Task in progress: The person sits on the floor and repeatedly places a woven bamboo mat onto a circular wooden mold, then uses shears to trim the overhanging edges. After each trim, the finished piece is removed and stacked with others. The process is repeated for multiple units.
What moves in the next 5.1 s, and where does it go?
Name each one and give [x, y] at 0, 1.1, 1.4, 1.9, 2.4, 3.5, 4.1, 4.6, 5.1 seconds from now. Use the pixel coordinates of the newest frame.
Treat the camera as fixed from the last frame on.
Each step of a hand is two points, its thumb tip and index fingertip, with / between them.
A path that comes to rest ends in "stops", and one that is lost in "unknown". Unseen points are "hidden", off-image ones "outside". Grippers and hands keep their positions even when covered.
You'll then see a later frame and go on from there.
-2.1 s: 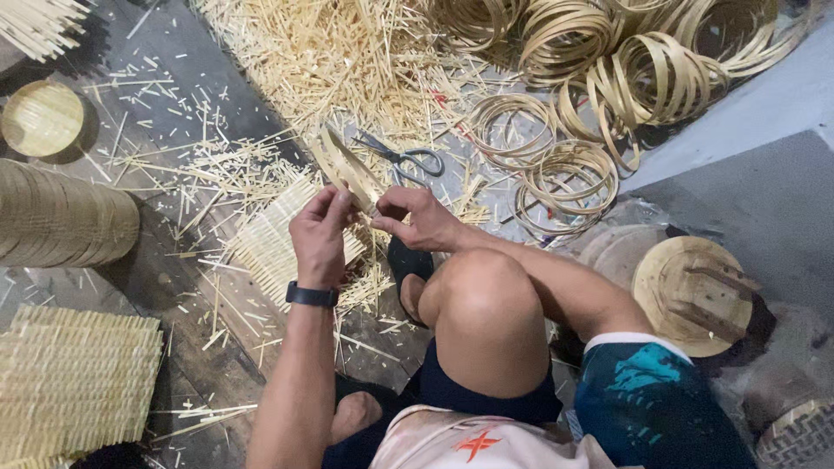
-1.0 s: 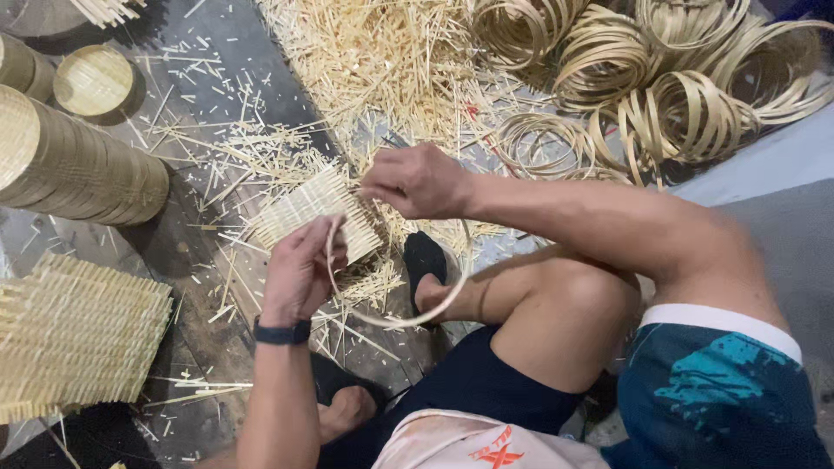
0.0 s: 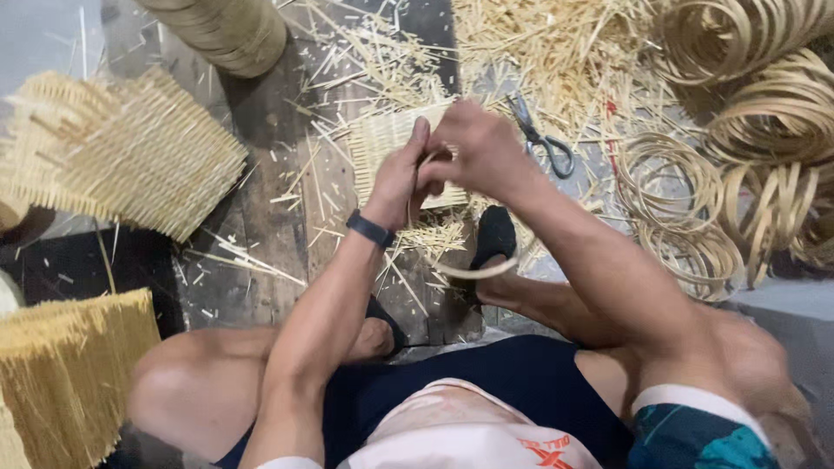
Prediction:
thin bamboo hoop: [472, 208] [415, 150] [415, 169] [411, 163] [414, 169] [417, 166] [416, 180] [415, 169] [412, 173]
woven bamboo mat (tray piece): [401, 156] [401, 156] [401, 156] [401, 156] [401, 156] [416, 154] [414, 173] [415, 152] [408, 168]
left hand: [411, 126]/[428, 162] [361, 142]/[361, 143] [368, 170]/[365, 163] [367, 167]/[363, 168] [371, 172]/[365, 169] [399, 133]/[397, 129] [398, 138]/[397, 133] stops
right hand: [428, 169]/[439, 140] [463, 138]/[466, 136] [457, 156]/[460, 150] [456, 155]/[460, 150] [457, 160]/[461, 156] [401, 225]/[392, 183] [422, 225]/[425, 222] [396, 229]/[396, 187] [411, 140]/[411, 130]

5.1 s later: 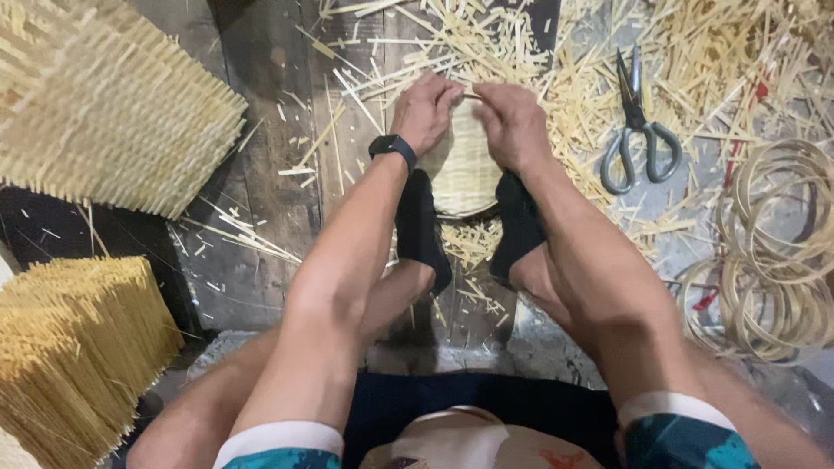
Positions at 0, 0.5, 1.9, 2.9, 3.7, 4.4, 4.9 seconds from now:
round dark wooden mold: hidden hidden [465, 192] [482, 181] [472, 182] [473, 187] [478, 194]
metal shears: [636, 126] [636, 126] [636, 126] [623, 146] [565, 202] [554, 185] [546, 191]
left hand: [454, 92]/[457, 91] [452, 96]/[439, 71] [424, 237]/[430, 222] [513, 213]/[472, 156] [487, 226]/[495, 169] [491, 231]/[490, 165] [487, 240]/[503, 178]
right hand: [475, 113]/[479, 96] [473, 73]/[465, 83] [496, 232]/[518, 172] [608, 179]/[645, 158] [545, 230]/[557, 242] [567, 200]/[588, 193] [551, 211]/[581, 196]

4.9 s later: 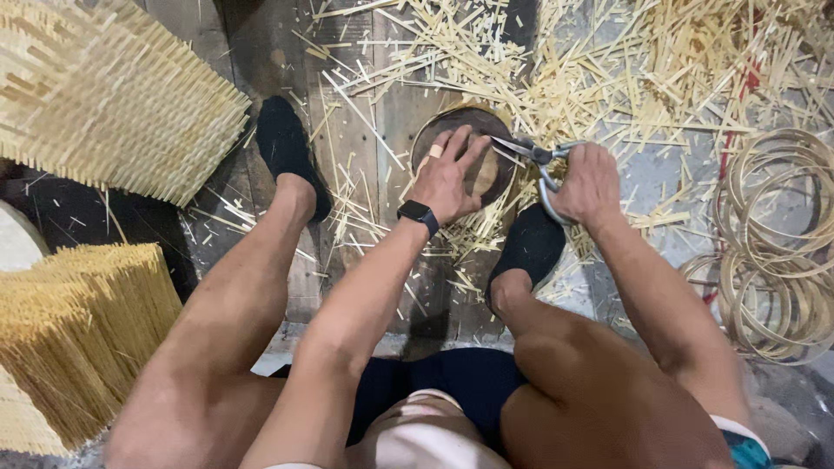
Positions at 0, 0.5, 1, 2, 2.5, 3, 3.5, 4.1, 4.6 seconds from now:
round dark wooden mold: [464, 156] [463, 152] [463, 151] [461, 158] [457, 161] [455, 166] [449, 162] [453, 170] [453, 179]
metal shears: [538, 156] [537, 144] [530, 136] [531, 135] [529, 140] [539, 144] [530, 140] [514, 138] [538, 128]
left hand: [475, 203]/[486, 139] [481, 197]/[477, 127] [477, 197]/[487, 137] [475, 202]/[471, 130] [471, 205]/[467, 131] [470, 204]/[462, 136] [473, 201]/[473, 138] [459, 213]/[490, 155] [446, 214]/[497, 182]
right hand: [543, 177]/[574, 161] [548, 167]/[575, 152] [552, 160]/[577, 153] [557, 147]/[572, 139] [551, 154]/[575, 145] [557, 156]/[583, 150] [550, 155]/[575, 144] [538, 152]/[562, 138] [550, 147]/[586, 136]

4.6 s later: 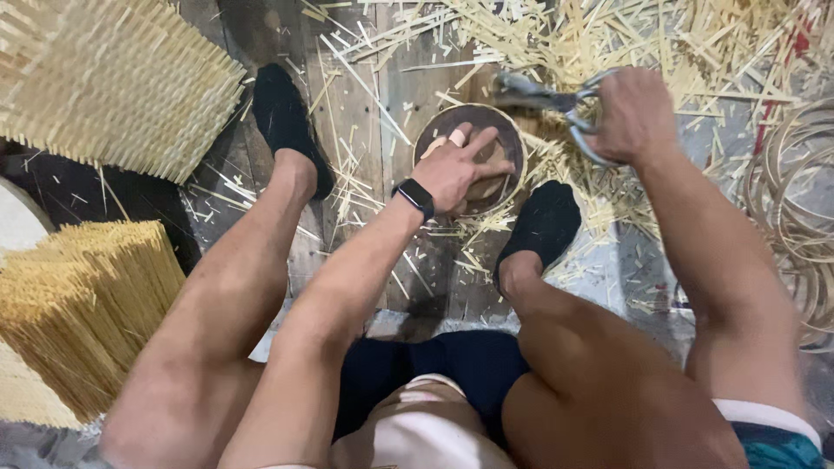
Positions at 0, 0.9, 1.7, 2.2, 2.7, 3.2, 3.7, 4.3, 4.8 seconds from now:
thin bamboo hoop: hidden hidden [500, 149] [499, 156] [496, 125] [499, 129] hidden hidden hidden
woven bamboo mat (tray piece): hidden hidden hidden hidden hidden hidden [501, 116] [620, 126] [576, 93]
round dark wooden mold: [469, 158] [497, 156] [501, 151] [499, 155] [495, 125] [499, 128] [525, 126] [680, 151] [623, 168]
metal shears: [563, 102] [679, 81] stops
left hand: [461, 195]/[516, 162] [485, 114]/[468, 87] [487, 115]/[490, 93] [450, 139]/[441, 133] [458, 166]/[450, 170] [457, 153]/[442, 149] [487, 131]/[473, 111] [489, 119]/[469, 102] [580, 119]/[560, 90]
right hand: [576, 123]/[617, 110] [567, 125]/[579, 107] [535, 113]/[542, 101] [550, 153]/[554, 151] [546, 147]/[551, 148] [548, 144]/[568, 137] [504, 161]/[555, 117] [716, 163]/[693, 117] [686, 178]/[648, 133]

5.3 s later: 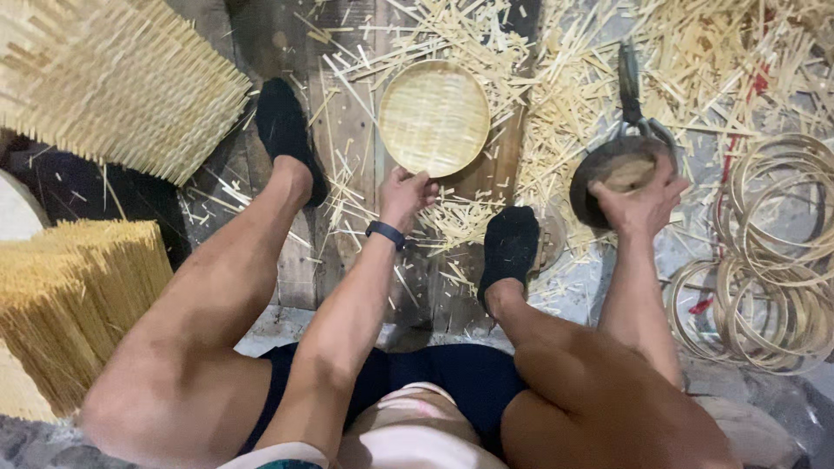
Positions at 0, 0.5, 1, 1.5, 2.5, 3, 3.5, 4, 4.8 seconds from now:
woven bamboo mat (tray piece): [434, 119] [457, 116] hidden hidden hidden hidden hidden hidden outside
round dark wooden mold: [622, 180] [618, 180] [610, 176] [606, 179] [649, 203] stops
left hand: [420, 173]/[413, 163] [400, 168]/[419, 157] unknown
right hand: [597, 183]/[663, 149] [595, 182]/[663, 149] [594, 182]/[665, 151] [583, 181]/[658, 151] [543, 303]/[590, 282] [526, 327]/[570, 300] [529, 325]/[573, 295] [513, 322]/[560, 287] [529, 329]/[602, 291]

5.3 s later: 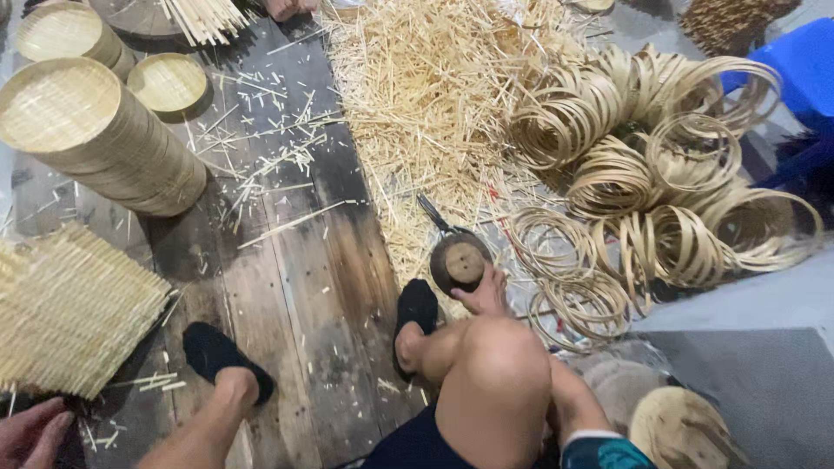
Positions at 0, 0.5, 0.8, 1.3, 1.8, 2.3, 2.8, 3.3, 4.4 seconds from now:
round dark wooden mold: [461, 263] [440, 253] [365, 248] [336, 256] [332, 259] [332, 259] [332, 259] [332, 259] hidden
square woven bamboo mat: [76, 310] [76, 310] [76, 310] [76, 310] [103, 298] [114, 292] [133, 280] [123, 275] [339, 267]
left hand: [81, 406]/[73, 397] [317, 274]/[316, 265] [336, 247]/[329, 246] [239, 279]/[219, 261] [84, 340]/[67, 357] [109, 334]/[103, 344] [137, 318]/[135, 324] [123, 294]/[122, 300] [306, 285]/[300, 287]
right hand: [449, 296]/[485, 254] [429, 258]/[451, 232] [394, 229]/[384, 241] [374, 260]/[379, 264] [380, 266]/[381, 273] [378, 266]/[379, 270] [377, 267]/[377, 268] [376, 268]/[378, 271] [368, 253]/[373, 247]

